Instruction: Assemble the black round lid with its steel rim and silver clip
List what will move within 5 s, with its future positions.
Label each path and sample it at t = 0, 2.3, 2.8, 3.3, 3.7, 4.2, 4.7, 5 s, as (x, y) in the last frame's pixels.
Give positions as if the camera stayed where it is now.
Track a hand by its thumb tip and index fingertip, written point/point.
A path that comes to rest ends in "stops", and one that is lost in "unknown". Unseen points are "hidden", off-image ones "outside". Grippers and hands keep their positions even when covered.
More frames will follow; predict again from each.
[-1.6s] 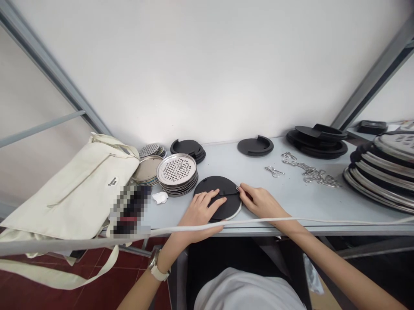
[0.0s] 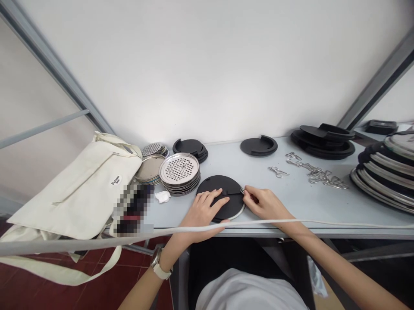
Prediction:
right hand: (244, 194)/(250, 202) (243, 193)/(253, 202) (243, 192)/(253, 201) (242, 189)/(248, 198) (244, 191)/(244, 198) (243, 190)/(244, 198) (244, 190)/(241, 195) (243, 190)/(241, 195)

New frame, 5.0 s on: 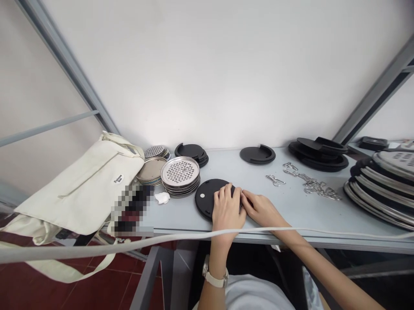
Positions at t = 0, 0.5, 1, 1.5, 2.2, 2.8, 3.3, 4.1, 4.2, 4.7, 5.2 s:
right hand: (241, 196)/(239, 200) (242, 196)/(240, 201) (242, 196)/(241, 203) (241, 195)/(240, 201) (241, 195)/(242, 203) (241, 195)/(241, 202) (241, 195)/(242, 203) (242, 196)/(244, 204) stops

